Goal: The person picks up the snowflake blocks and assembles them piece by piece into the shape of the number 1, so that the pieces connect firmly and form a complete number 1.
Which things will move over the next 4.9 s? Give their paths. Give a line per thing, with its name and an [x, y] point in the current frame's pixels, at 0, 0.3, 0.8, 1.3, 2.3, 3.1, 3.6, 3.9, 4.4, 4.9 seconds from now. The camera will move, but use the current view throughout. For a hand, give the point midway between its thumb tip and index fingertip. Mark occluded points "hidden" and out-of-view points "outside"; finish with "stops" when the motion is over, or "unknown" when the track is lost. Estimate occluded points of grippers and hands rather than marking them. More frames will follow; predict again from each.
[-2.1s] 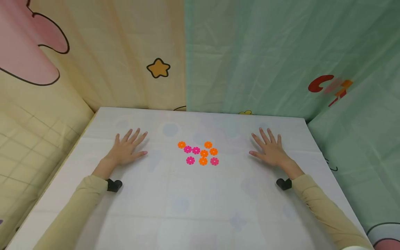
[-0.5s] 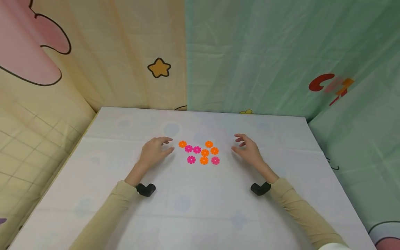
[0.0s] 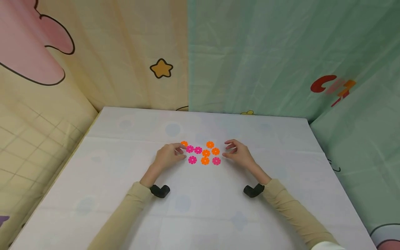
pink snowflake block: [193, 160] [193, 160] [193, 160] [193, 160] [193, 160] [194, 161] [192, 157] [194, 147] [199, 141] [203, 141]
pink snowflake block: [216, 161] [216, 161] [216, 161] [216, 161] [216, 161] [216, 161] [217, 160] [215, 152] [212, 141] [209, 140]
left hand: [184, 153] [188, 157] [191, 161] [191, 161] [192, 161] [194, 161] [190, 155] [191, 146] [196, 140] [201, 140]
right hand: [224, 149] [220, 153] [217, 159] [216, 161] [216, 161] [216, 161] [216, 159] [216, 151] [212, 141] [211, 139]

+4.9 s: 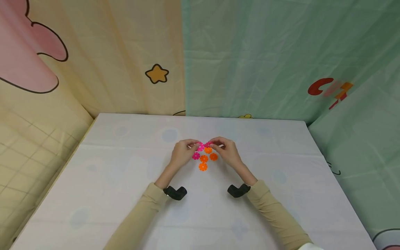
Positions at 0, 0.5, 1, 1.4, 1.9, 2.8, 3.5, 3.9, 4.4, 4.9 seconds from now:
pink snowflake block: [200, 147] [201, 146] [201, 147] [200, 148] [201, 147] [197, 151] [186, 153] [186, 154] [186, 155] [189, 157]
pink snowflake block: [207, 145] [207, 144] [207, 146] [205, 147] [205, 147] [203, 149] [191, 150] [190, 151] [191, 152] [194, 153]
left hand: [198, 145] [199, 144] [199, 145] [198, 147] [199, 146] [201, 152] [190, 153] [190, 154] [190, 156] [192, 156]
right hand: [208, 144] [209, 144] [208, 146] [206, 149] [207, 147] [205, 148] [216, 156] stops

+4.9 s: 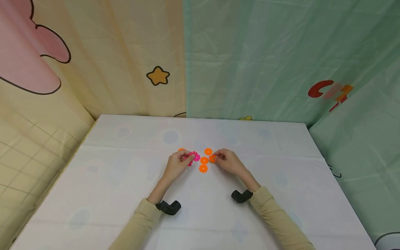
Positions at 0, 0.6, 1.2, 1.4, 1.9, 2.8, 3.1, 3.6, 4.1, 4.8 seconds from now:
orange snowflake block: [213, 158] [208, 151] [206, 148] [205, 149] [205, 151] [203, 150] [204, 149] [206, 148] [207, 151] [206, 153]
left hand: [192, 158] [195, 155] [197, 156] [197, 156] [198, 157] [197, 157] [198, 157] [199, 155] stops
right hand: [214, 159] [209, 150] [206, 147] [205, 147] [204, 148] [203, 148] [204, 148] [205, 148] [207, 150] [207, 153]

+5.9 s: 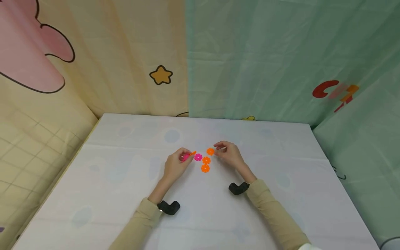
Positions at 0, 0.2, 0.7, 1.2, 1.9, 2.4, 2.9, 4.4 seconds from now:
orange snowflake block: [211, 151] [211, 151] [211, 151] [211, 152] [211, 148] [207, 148] [204, 149] [202, 148]
right hand: [213, 150] [211, 150] [211, 152] [211, 152] [209, 147] [206, 146] stops

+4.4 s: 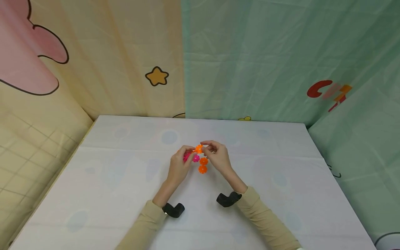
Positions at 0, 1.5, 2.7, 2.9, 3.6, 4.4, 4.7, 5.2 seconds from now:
orange snowflake block: [193, 151] [185, 154] [190, 159] [190, 159] [193, 159] [193, 155] stops
orange snowflake block: [199, 149] [191, 150] [197, 155] [198, 154] [199, 155] [199, 150] stops
orange snowflake block: [202, 169] [202, 169] [208, 152] [208, 150] [206, 150] stops
right hand: [200, 146] [201, 171] [207, 152] [207, 150] [205, 148] stops

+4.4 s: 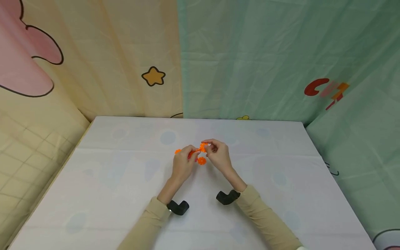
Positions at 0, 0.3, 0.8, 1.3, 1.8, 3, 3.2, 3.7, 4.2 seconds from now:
orange snowflake block: [191, 155] [190, 155] [189, 156] [188, 157] [182, 158] hidden hidden hidden hidden
orange snowflake block: [197, 150] [197, 150] [195, 152] [193, 154] [187, 153] [181, 154] [182, 154] [182, 154] [188, 154]
orange snowflake block: [204, 147] [203, 147] [202, 149] [200, 151] [193, 150] [187, 149] [187, 150] [189, 150] [194, 150]
orange snowflake block: [202, 160] [202, 160] [202, 160] [202, 160] [202, 160] [201, 161] [201, 161] [202, 161] [208, 152]
left hand: [197, 153] [197, 153] [196, 154] [195, 155] [189, 154] [184, 153] [185, 154] [186, 154] [191, 153]
right hand: [203, 146] [202, 145] [202, 147] [200, 149] [200, 151] [200, 162] [200, 162] [202, 162] [207, 152]

